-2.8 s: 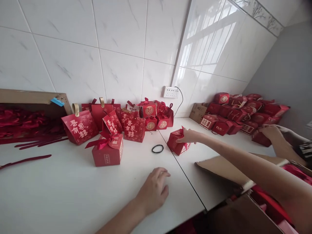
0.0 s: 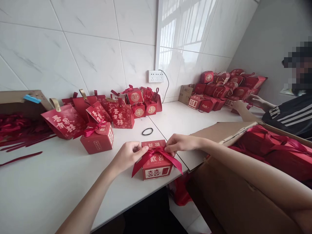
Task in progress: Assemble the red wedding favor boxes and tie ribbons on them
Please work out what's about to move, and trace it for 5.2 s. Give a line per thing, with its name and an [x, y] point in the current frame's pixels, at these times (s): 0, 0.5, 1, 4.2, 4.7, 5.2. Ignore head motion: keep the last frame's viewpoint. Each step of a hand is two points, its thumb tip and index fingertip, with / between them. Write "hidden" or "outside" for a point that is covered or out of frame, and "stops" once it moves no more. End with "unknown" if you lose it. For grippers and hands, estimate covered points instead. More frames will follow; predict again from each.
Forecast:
red favor box with ribbon bow and cord handle: [156, 161] [155, 160] [158, 157] outside hidden hidden
left hand: [147, 145]/[136, 153] [147, 142]/[140, 149] [147, 142]/[143, 148] unknown
right hand: [164, 151]/[171, 157] [167, 155]/[172, 163] [164, 152]/[164, 139] unknown

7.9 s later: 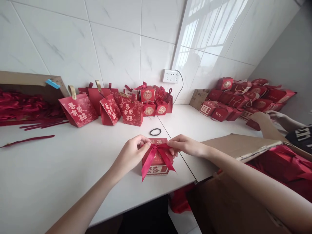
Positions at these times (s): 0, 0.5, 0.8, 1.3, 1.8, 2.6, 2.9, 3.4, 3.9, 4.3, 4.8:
red favor box with ribbon bow: [157, 158] [158, 158] [158, 157] [166, 134] [252, 188] outside [284, 171] [286, 172] [291, 174] stops
red favor box with pink bridal picture and gold loop: hidden [75, 126] [75, 126] [75, 126] [75, 126] hidden hidden [52, 119] [93, 143] [162, 156] [170, 158]
left hand: [150, 142]/[150, 145] [149, 145]/[148, 144] [149, 144]/[144, 147] [167, 164]/[165, 180] [181, 157]/[174, 167] [264, 199]/[262, 192] [239, 194]/[246, 179] [86, 123]/[75, 116] [86, 131]/[87, 131] [152, 139]/[152, 142] [154, 137]/[154, 141]
right hand: [164, 143]/[173, 155] [168, 149]/[179, 157] [165, 170]/[160, 134] [165, 150]/[167, 129] [258, 157]/[217, 174] outside [273, 170]/[281, 157] [235, 150]/[226, 145] [165, 170]/[157, 165] [165, 136]/[162, 139] [168, 133]/[167, 137]

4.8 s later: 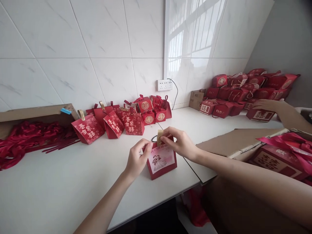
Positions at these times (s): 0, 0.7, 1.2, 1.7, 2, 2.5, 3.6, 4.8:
red favor box with pink bridal picture and gold loop: [161, 159] [161, 161] [161, 161] [160, 162] [160, 161] [160, 161] [162, 163] [150, 139]
left hand: [151, 143]/[152, 147] [153, 140]/[156, 138] [153, 145]/[158, 134] [154, 144]/[159, 132] [154, 145]/[161, 132] [154, 144]/[161, 139] [156, 146]/[149, 138] [142, 149]/[138, 134]
right hand: [162, 138]/[162, 141] [160, 145]/[158, 145] [160, 147]/[162, 149] [160, 145]/[160, 149] [161, 145]/[162, 148] [161, 146]/[161, 148] [164, 148]/[163, 147] [167, 126]/[168, 127]

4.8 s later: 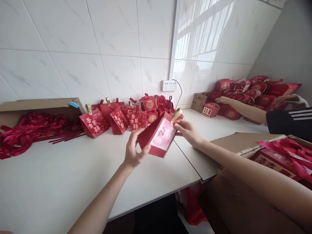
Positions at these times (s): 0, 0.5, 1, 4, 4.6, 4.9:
red favor box with pink bridal picture and gold loop: [159, 135] [161, 140] [196, 142] hidden hidden hidden
red favor box with dark emblem and red loop: hidden hidden hidden [112, 132] [161, 152] [165, 155]
left hand: [150, 144]/[146, 130] [150, 140]/[151, 139] [180, 160]/[174, 151] [103, 122]/[101, 120] [153, 142]/[153, 143] [160, 138]/[155, 133]
right hand: [172, 126]/[173, 126] [174, 130]/[172, 131] [213, 149]/[203, 143] [212, 180]/[209, 180] [168, 137]/[169, 132] [169, 140]/[168, 140]

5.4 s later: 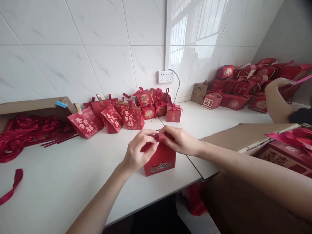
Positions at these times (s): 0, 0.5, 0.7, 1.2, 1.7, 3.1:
red favor box with dark emblem and red loop: [159, 157] [159, 155] [160, 157] [160, 156] [160, 155] [156, 130]
left hand: [155, 142]/[157, 143] [153, 137]/[160, 130] [153, 136]/[160, 130] [154, 136]/[160, 130] [154, 136]/[159, 129] [151, 142]/[141, 125]
right hand: [164, 137]/[162, 139] [163, 137]/[161, 137] [162, 136]/[162, 138] [162, 137]/[162, 138] [162, 136]/[160, 138] [176, 113]/[175, 110]

